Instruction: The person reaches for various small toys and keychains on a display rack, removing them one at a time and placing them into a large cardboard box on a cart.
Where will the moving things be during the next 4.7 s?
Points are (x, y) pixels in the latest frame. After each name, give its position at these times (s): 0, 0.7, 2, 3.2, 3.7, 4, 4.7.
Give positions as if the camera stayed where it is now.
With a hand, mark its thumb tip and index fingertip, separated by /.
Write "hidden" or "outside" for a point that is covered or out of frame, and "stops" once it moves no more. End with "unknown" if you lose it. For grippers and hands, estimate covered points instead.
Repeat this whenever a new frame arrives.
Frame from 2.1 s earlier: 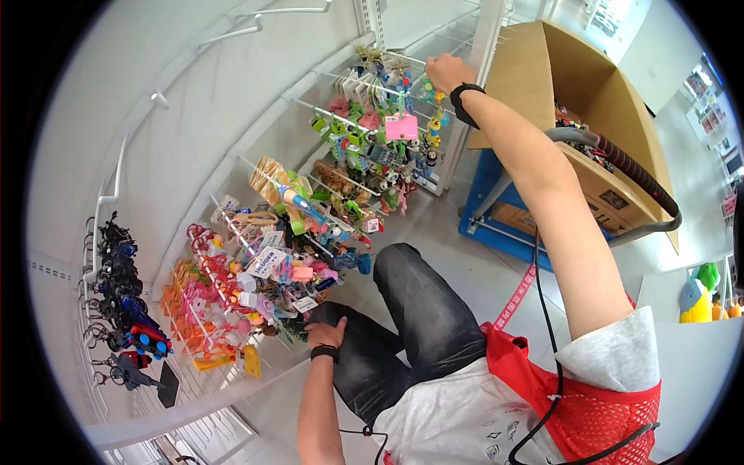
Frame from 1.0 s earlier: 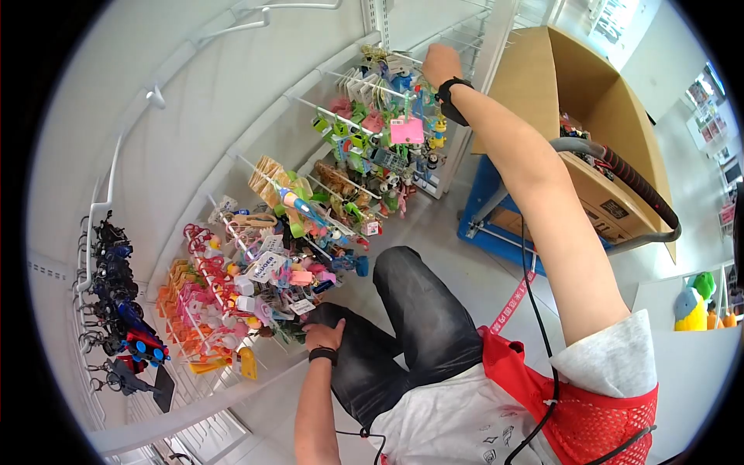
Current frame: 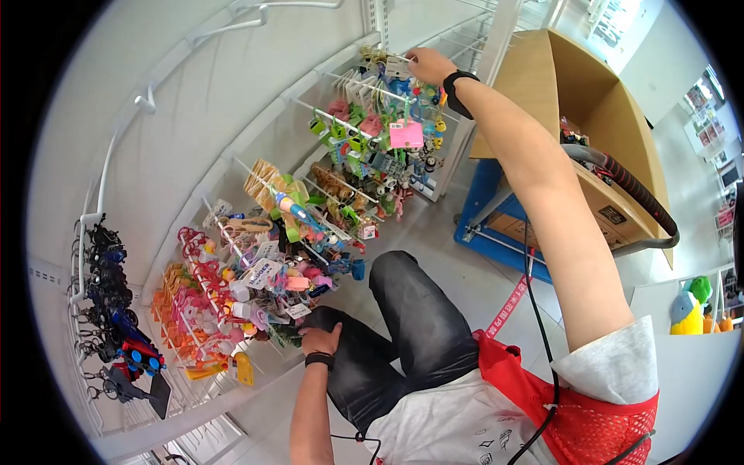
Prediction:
blue and yellow keychain bunch: (434, 113) (434, 113) (437, 105) (436, 80) (437, 75) (433, 75) (438, 97)
right hand: (408, 63)/(407, 57) (399, 63)/(409, 50) (410, 58)/(428, 63) (403, 71)/(452, 72) (410, 61)/(454, 69) (418, 69)/(437, 70) (436, 73)/(451, 71)

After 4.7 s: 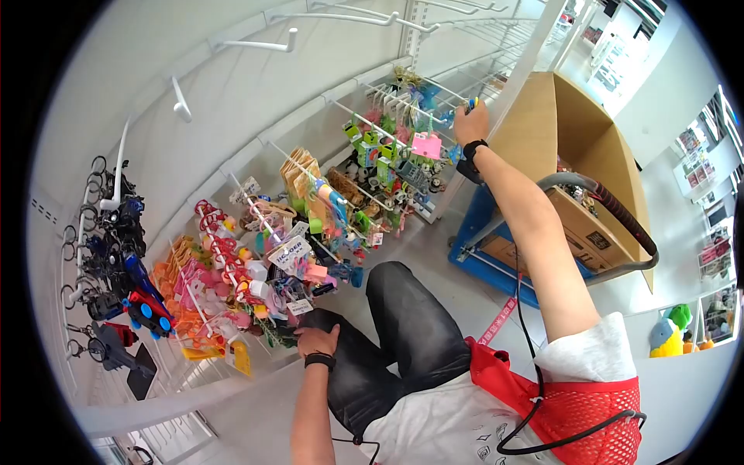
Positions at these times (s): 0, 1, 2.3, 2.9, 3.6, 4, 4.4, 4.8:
blue and yellow keychain bunch: (460, 122) (491, 135) hidden hidden hidden hidden hidden hidden
pink keychain bunch with pink tag: (420, 138) (420, 138) (420, 138) (402, 117) (439, 158) (440, 157) (483, 142) (593, 125)
right hand: (461, 101)/(473, 101) (500, 101)/(507, 105) (428, 146)/(447, 120) (390, 113)/(409, 101) (426, 129)/(435, 117) (431, 131)/(449, 117) (480, 110)/(484, 106) (601, 92)/(624, 102)

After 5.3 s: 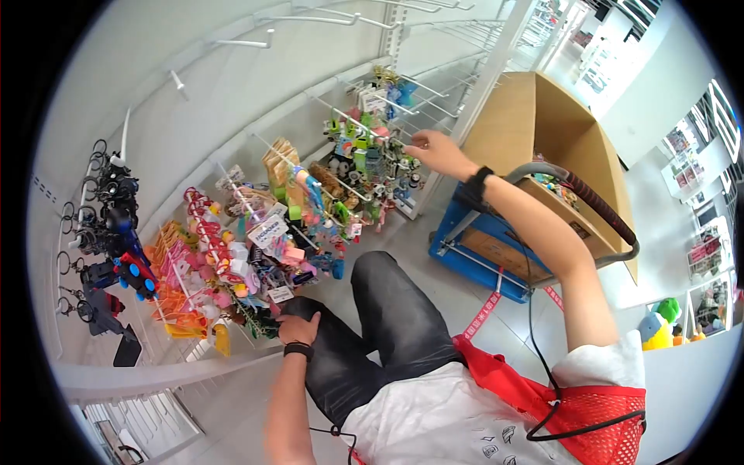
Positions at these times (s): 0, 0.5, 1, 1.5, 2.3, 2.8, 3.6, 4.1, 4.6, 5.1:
pink and green keychain bunch: (367, 112) (359, 100) (353, 96) (400, 140) (575, 126) hidden hidden hidden hidden hidden
keychain bunch with green tags: (355, 144) (355, 144) (355, 144) (355, 144) (355, 144) (355, 144) (332, 139) (369, 163) (561, 102) hidden
right hand: (406, 144)/(415, 139) (350, 100)/(386, 76) (343, 90)/(357, 82) (394, 116)/(408, 110) (577, 92)/(610, 89) (380, 175)/(401, 135) (333, 118)/(338, 117) (370, 138)/(374, 137) (565, 76)/(560, 83) (446, 176)/(446, 165)

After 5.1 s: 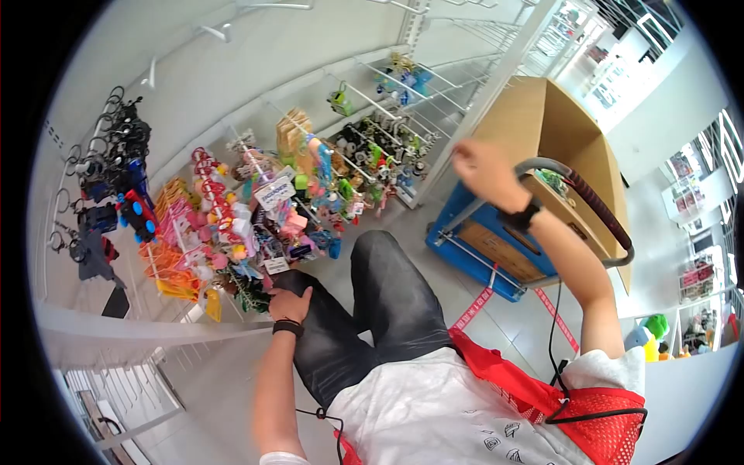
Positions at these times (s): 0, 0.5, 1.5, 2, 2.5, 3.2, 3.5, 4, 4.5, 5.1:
small green keychain: (339, 101) (341, 101) (598, 142) hidden hidden hidden hidden hidden hidden hidden
blue keychain bunch with orange card: (320, 166) (320, 166) (320, 166) (320, 166) (306, 157) (311, 160) (324, 174) (337, 187) (344, 181) (380, 152)
right hand: (456, 156)/(457, 147) (336, 112)/(357, 89) (520, 138)/(509, 138) (311, 185)/(335, 130) (288, 146)/(296, 119) (297, 143)/(303, 138) (317, 152)/(322, 152) (330, 161)/(332, 161) (330, 152)/(340, 161) (389, 115)/(384, 117)

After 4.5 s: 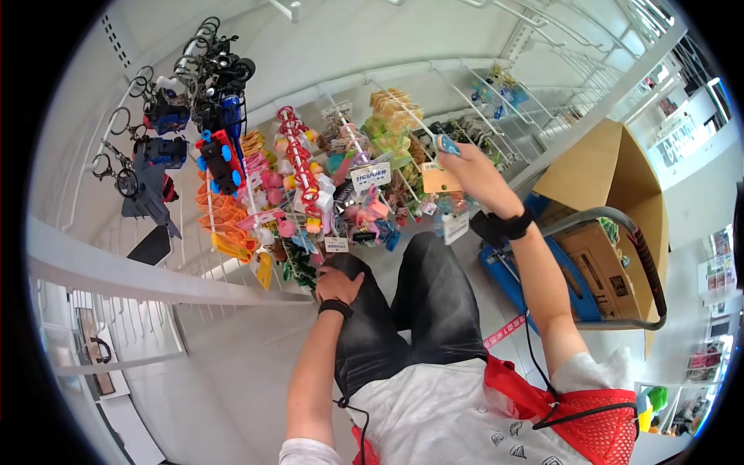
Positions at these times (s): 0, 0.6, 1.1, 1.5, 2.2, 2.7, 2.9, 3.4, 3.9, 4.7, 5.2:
blue keychain bunch with orange card: (444, 184) (490, 167) (680, 173) hidden hidden hidden hidden hidden hidden hidden hidden
green keychain bunch with orange cards: (393, 124) (393, 124) (393, 124) (393, 124) (393, 124) (416, 168) (439, 196) (554, 194) (631, 204) hidden hidden
right hand: (440, 151)/(446, 163) (510, 135)/(502, 134) (700, 146)/(694, 148) (537, 194)/(540, 184) (412, 127)/(377, 68) (424, 136)/(410, 134) (447, 158)/(431, 154) (594, 171)/(583, 163) (644, 181)/(646, 180) (376, 190)/(327, 127) (376, 181)/(339, 154)

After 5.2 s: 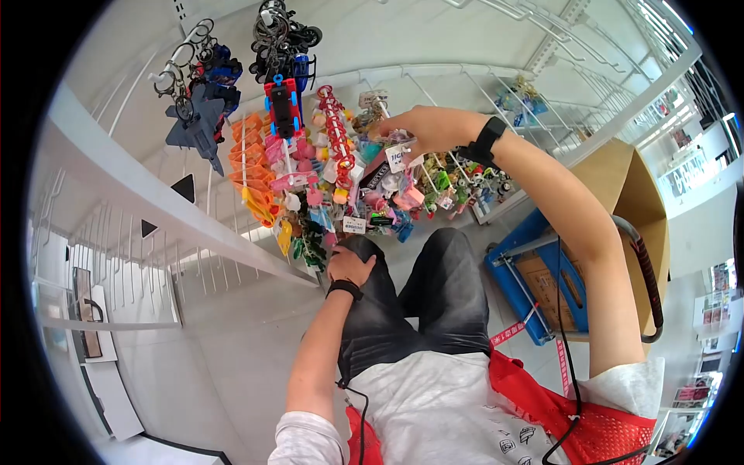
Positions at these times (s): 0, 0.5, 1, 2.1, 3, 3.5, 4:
pastel keychain bunch with white cards: (396, 172) (404, 186) (424, 205) hidden hidden hidden hidden
beige strap keychain bunch: (371, 114) (371, 114) (371, 114) (371, 114) (395, 166) (409, 173) (416, 174)
right hand: (409, 160)/(377, 132) (410, 165)/(395, 151) (433, 182)/(422, 175) (563, 169)/(564, 166) (383, 134)/(386, 131) (396, 139)/(402, 142) (393, 142)/(404, 152)

